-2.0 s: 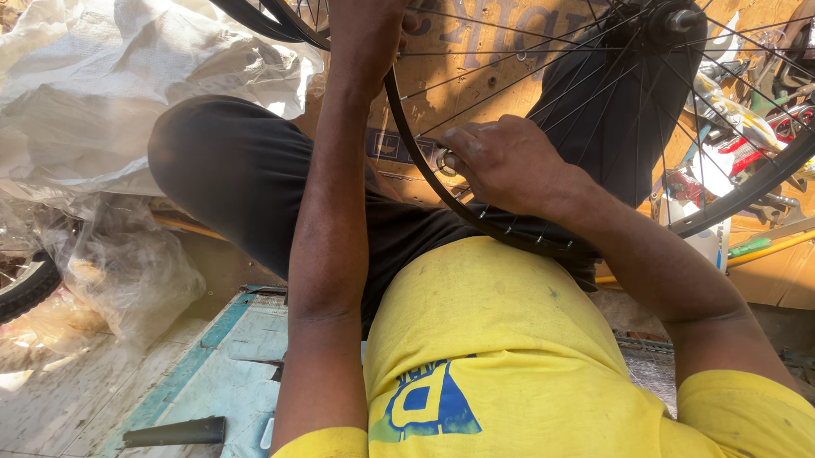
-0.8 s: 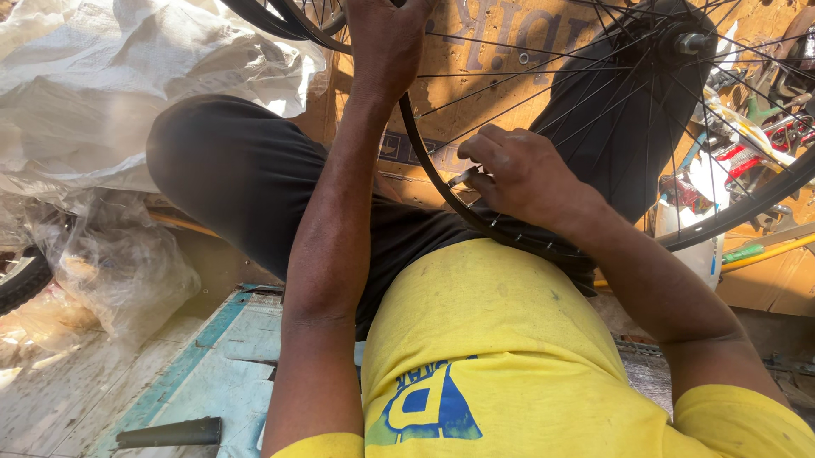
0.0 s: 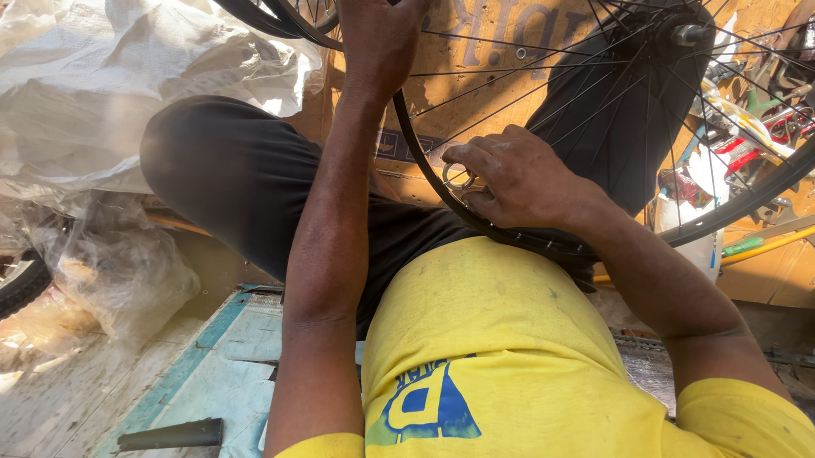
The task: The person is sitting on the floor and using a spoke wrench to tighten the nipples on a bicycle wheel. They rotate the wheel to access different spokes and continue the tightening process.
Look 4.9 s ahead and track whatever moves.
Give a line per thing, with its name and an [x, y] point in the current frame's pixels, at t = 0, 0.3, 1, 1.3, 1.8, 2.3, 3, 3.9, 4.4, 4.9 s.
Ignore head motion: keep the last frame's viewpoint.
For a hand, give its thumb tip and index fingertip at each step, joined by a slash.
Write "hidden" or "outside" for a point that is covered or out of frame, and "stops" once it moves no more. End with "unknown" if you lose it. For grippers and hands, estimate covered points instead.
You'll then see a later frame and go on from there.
black spoked bicycle wheel: [672, 34] [674, 40] [686, 42] [689, 45] [692, 46] [689, 46] [694, 42] stops
round metal spoke wrench: [458, 174] [469, 188] [462, 171] [460, 177] [461, 176] [454, 174] [462, 171] [499, 140] [493, 152] [478, 158]
left hand: outside/[411, 2] outside outside/[424, 10] stops
right hand: [474, 198]/[452, 157] [474, 197]/[474, 179] [467, 191]/[467, 174] [478, 188]/[461, 160] [473, 178]/[463, 158] [475, 167]/[474, 163] [474, 193]/[462, 160] [496, 166]/[509, 148] [478, 172]/[499, 153] [464, 181]/[483, 160]

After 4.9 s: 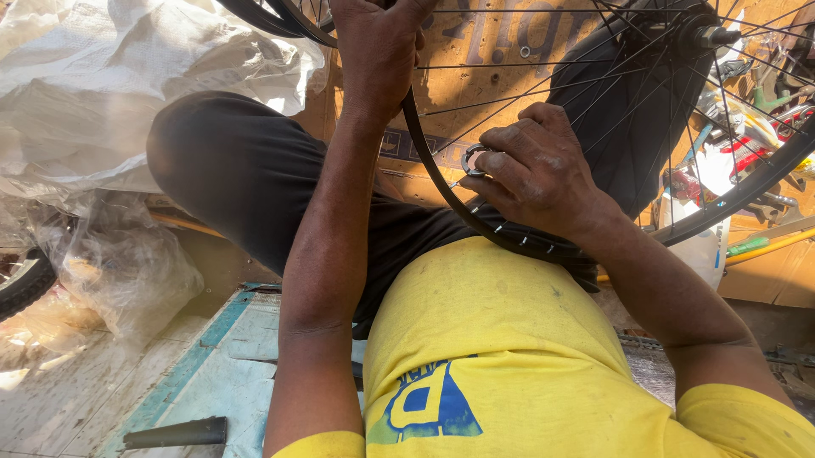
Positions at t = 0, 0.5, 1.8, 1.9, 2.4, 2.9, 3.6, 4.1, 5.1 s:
black spoked bicycle wheel: [693, 36] [687, 45] [678, 48] [676, 50] [678, 49] [676, 48] [690, 40] [689, 42] [687, 46]
round metal spoke wrench: [476, 160] [452, 150] [459, 174] [459, 172] [455, 174] [450, 176] [481, 147] [461, 172] [459, 182]
right hand: [463, 183]/[481, 162] [457, 153]/[451, 136] [468, 192]/[451, 151] [475, 192]/[474, 181] [462, 191]/[456, 173] [469, 202]/[451, 166] [477, 166]/[485, 150] [462, 172]/[465, 155] [461, 177]/[463, 161]

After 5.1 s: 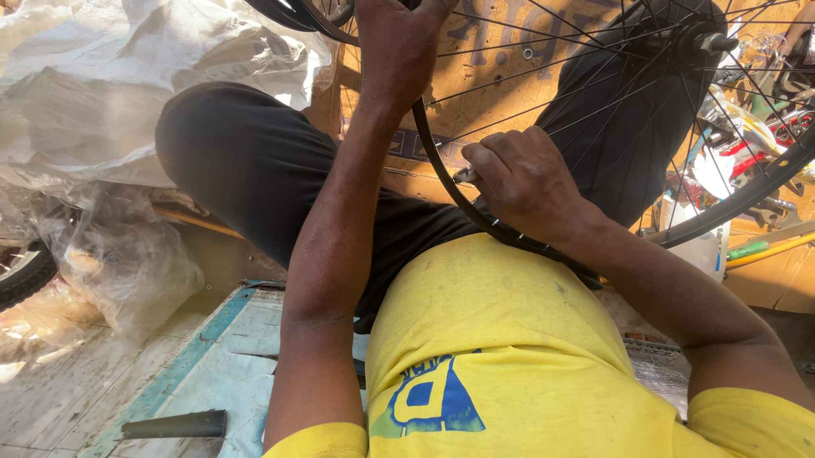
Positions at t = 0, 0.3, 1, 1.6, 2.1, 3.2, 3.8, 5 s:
round metal spoke wrench: [465, 176] [468, 172] [463, 173] [464, 170] [462, 173] [462, 172] [478, 163] [477, 167]
right hand: [466, 171]/[469, 155] [476, 194]/[459, 152] [471, 169]/[462, 148] [471, 188]/[470, 170] [468, 185]/[458, 149] [468, 176]/[467, 156] [471, 175]/[485, 161] [490, 172]/[480, 159]

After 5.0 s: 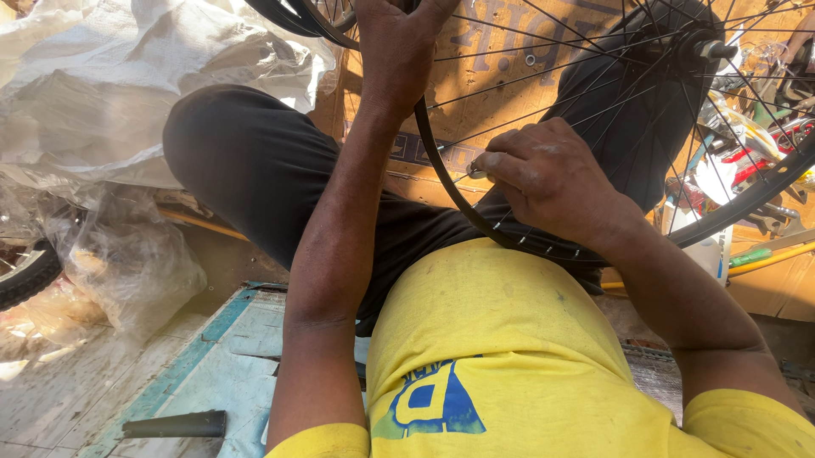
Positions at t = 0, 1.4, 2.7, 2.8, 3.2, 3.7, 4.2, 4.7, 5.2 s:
round metal spoke wrench: [478, 169] [479, 190] [460, 170] [452, 171] [452, 172] [470, 186] [474, 189] [477, 189] [449, 164]
right hand: [491, 175]/[481, 161] [483, 208]/[473, 178] [463, 171]/[461, 146] [467, 175]/[458, 152] [466, 178]/[454, 153] [477, 198]/[468, 162] [485, 210]/[473, 177] [484, 206]/[474, 188] [469, 185]/[452, 162]

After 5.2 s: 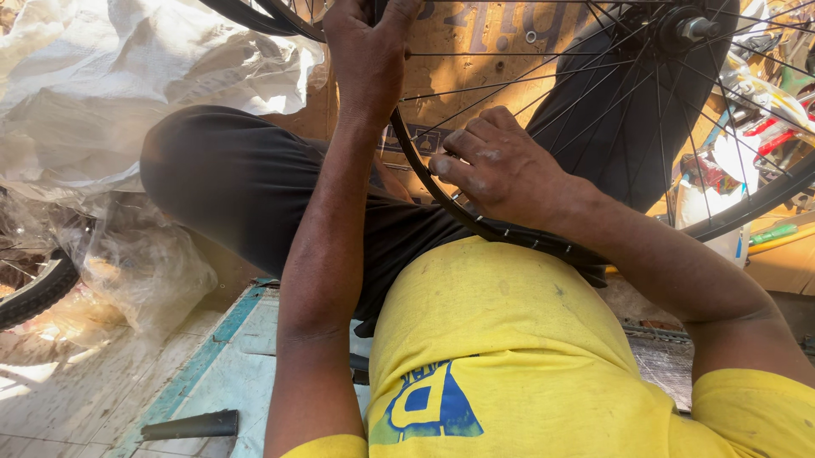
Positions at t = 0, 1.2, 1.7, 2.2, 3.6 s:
black spoked bicycle wheel: [678, 29] [687, 25] [690, 25] [679, 25] [718, 75]
round metal spoke wrench: [437, 165] [455, 182] [456, 186] [445, 178] [465, 202]
left hand: outside/[406, 24] outside/[406, 29] outside/[408, 28] outside/[405, 34] [404, 61]/[409, 71]
right hand: [459, 185]/[440, 164] [470, 177]/[463, 165] [465, 197]/[463, 188] [462, 191]/[452, 177] [471, 198]/[471, 186]

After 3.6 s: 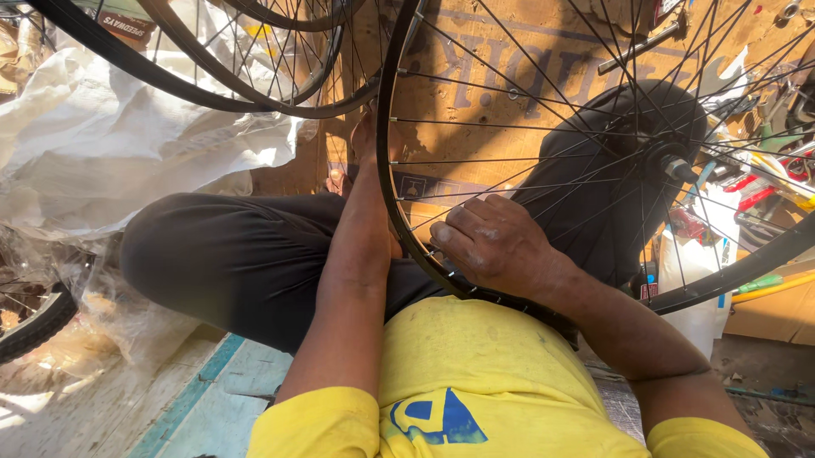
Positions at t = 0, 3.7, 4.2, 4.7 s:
round metal spoke wrench: [434, 248] [465, 200] [446, 212] [445, 207]
right hand: [441, 245]/[440, 235] [443, 221]/[451, 198] [452, 210]/[440, 194] [462, 209]/[461, 196]

